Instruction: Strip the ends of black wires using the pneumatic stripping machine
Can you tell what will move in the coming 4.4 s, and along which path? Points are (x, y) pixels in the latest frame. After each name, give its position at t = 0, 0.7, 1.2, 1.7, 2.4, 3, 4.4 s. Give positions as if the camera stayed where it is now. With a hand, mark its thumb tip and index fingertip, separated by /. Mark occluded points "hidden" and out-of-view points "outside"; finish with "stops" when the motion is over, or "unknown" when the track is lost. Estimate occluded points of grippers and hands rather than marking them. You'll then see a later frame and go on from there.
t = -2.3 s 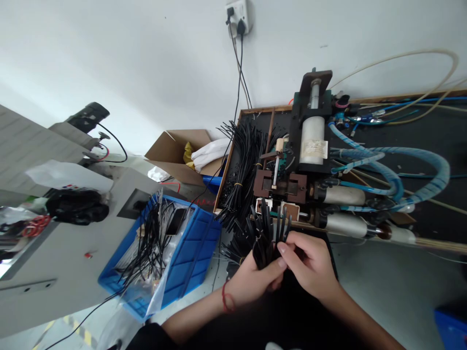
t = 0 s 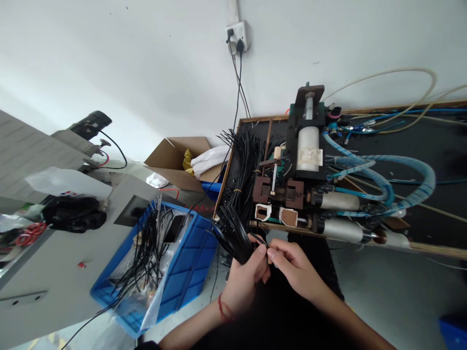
bundle of black wires: (236, 238) (228, 242) (228, 240) (227, 244) (230, 240) (232, 240) (242, 245)
single black wire: (264, 245) (266, 251) (273, 236) (273, 230) (268, 225) (268, 225) hidden
left hand: (267, 242)/(264, 245) (259, 241)/(255, 244) (257, 241)/(256, 245) (258, 247)/(258, 250) (262, 245)/(263, 249) (265, 245)/(265, 250) (269, 253)/(275, 268)
right hand: (267, 248)/(273, 266) (269, 258)/(275, 282) (271, 238)/(267, 249) (275, 232)/(273, 241) (271, 230)/(274, 243) (269, 228)/(273, 243) (263, 241)/(264, 243)

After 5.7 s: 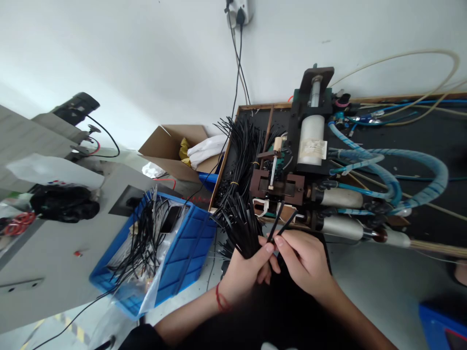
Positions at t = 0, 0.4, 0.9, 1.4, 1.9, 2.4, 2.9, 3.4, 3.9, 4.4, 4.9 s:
bundle of black wires: (242, 231) (245, 230) (254, 231) (236, 235) (224, 236) (220, 229) (222, 231) (221, 232) (223, 233) (223, 234) (229, 233)
single black wire: (285, 227) (280, 224) (297, 226) (275, 245) (267, 247) (297, 236) (273, 225) (266, 227) (267, 226) (266, 226) (252, 226)
left hand: (273, 242)/(274, 256) (276, 240)/(277, 253) (288, 246)/(288, 263) (265, 235)/(268, 242) (261, 238)/(256, 236) (246, 227)/(254, 223) (242, 231)/(250, 234) (244, 232)/(245, 240) (247, 233)/(248, 241) (246, 234)/(244, 244) (254, 240)/(247, 250)
right hand: (280, 239)/(273, 254) (283, 240)/(284, 250) (292, 242)/(294, 258) (280, 249)/(281, 265) (265, 252)/(268, 270) (296, 245)/(289, 261) (269, 233)/(264, 245) (267, 234)/(266, 247) (269, 234)/(269, 247) (268, 233)/(269, 247) (254, 234)/(263, 246)

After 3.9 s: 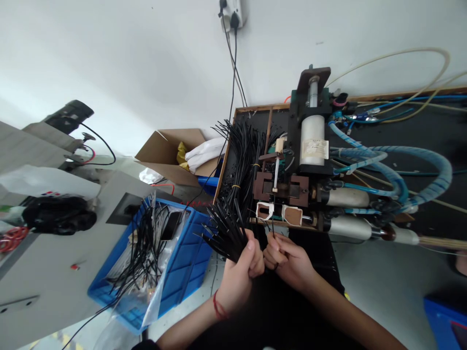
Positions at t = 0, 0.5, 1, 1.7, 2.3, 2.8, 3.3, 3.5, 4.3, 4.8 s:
bundle of black wires: (228, 239) (228, 240) (235, 239) (242, 237) (237, 239) (234, 242) (236, 241) (236, 241) (236, 243) (236, 246)
single black wire: (273, 229) (273, 229) (257, 230) hidden hidden hidden hidden hidden hidden hidden
single black wire: hidden hidden hidden (280, 233) (286, 226) (289, 229) (291, 227) (291, 227) (275, 232) (272, 227)
left hand: (254, 238)/(255, 246) (253, 239)/(252, 249) (262, 245)/(254, 255) (271, 250)/(265, 259) (259, 239)/(264, 264) (260, 243)/(258, 264) (264, 243)/(260, 263) (264, 242)/(260, 263) (263, 244)/(258, 265) (262, 248)/(258, 272)
right hand: (276, 238)/(277, 252) (275, 237)/(277, 251) (260, 238)/(270, 250) (274, 245)/(265, 254) (285, 231)/(278, 244) (285, 239)/(279, 253) (287, 236)/(279, 249) (285, 239)/(278, 254) (275, 231)/(270, 245) (276, 231)/(277, 245)

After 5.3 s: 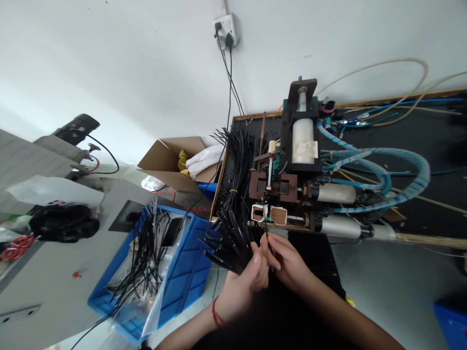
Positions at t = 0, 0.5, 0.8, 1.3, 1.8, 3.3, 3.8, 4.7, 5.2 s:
bundle of black wires: (233, 249) (237, 250) (237, 248) (243, 248) (246, 247) (240, 243) (239, 243) (236, 240) (237, 238)
left hand: (259, 252)/(255, 274) (263, 254)/(258, 274) (263, 254)/(257, 271) (268, 257)/(260, 286) (271, 257)/(270, 283) (267, 251)/(270, 264) (266, 250)/(270, 258) (266, 245)/(267, 261) (265, 245)/(267, 261)
right hand: (266, 235)/(263, 252) (251, 246)/(264, 258) (260, 238)/(271, 250) (262, 244)/(259, 251) (267, 243)/(273, 254) (258, 255)/(277, 263) (266, 246)/(269, 260) (267, 243)/(273, 258) (268, 242)/(274, 257)

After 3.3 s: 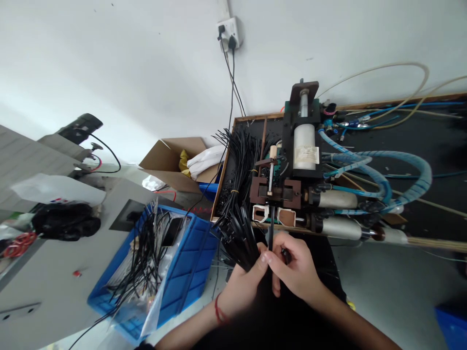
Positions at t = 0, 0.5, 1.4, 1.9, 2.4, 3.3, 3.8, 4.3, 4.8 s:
bundle of black wires: (242, 243) (241, 243) (237, 240) (238, 239) (229, 239) (216, 240) (213, 237) (215, 237) (216, 239)
single black wire: (271, 236) (269, 231) (274, 233) (274, 231) (278, 240) (279, 238) (275, 228) (268, 225) (268, 225)
left hand: (268, 252)/(271, 265) (267, 251)/(271, 259) (267, 246)/(268, 262) (266, 246)/(268, 261) (256, 239)/(261, 254) (243, 235)/(244, 249) (241, 232)/(243, 247) (242, 233)/(244, 249) (244, 233)/(245, 250)
right hand: (260, 256)/(278, 263) (267, 246)/(270, 261) (269, 243)/(274, 258) (269, 242)/(275, 257) (276, 236)/(272, 252) (276, 250)/(264, 256) (275, 233)/(276, 251) (270, 229)/(273, 246) (269, 229)/(273, 245)

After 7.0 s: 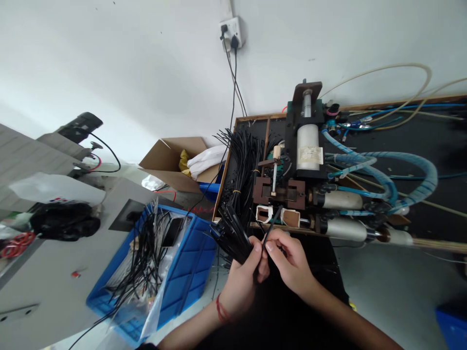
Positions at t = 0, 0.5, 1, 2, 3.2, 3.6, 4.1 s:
bundle of black wires: (235, 239) (233, 239) (214, 240) (223, 238) (244, 245) (257, 249) (215, 238)
left hand: (261, 241)/(260, 258) (258, 243)/(258, 258) (238, 235)/(247, 254) (247, 234)/(249, 254) (268, 255)/(271, 281) (280, 259)/(278, 283) (244, 231)/(250, 248)
right hand: (266, 241)/(266, 252) (263, 239)/(259, 250) (273, 239)/(266, 254) (271, 227)/(267, 239) (266, 241)/(268, 246) (270, 245)/(269, 260) (281, 234)/(273, 244)

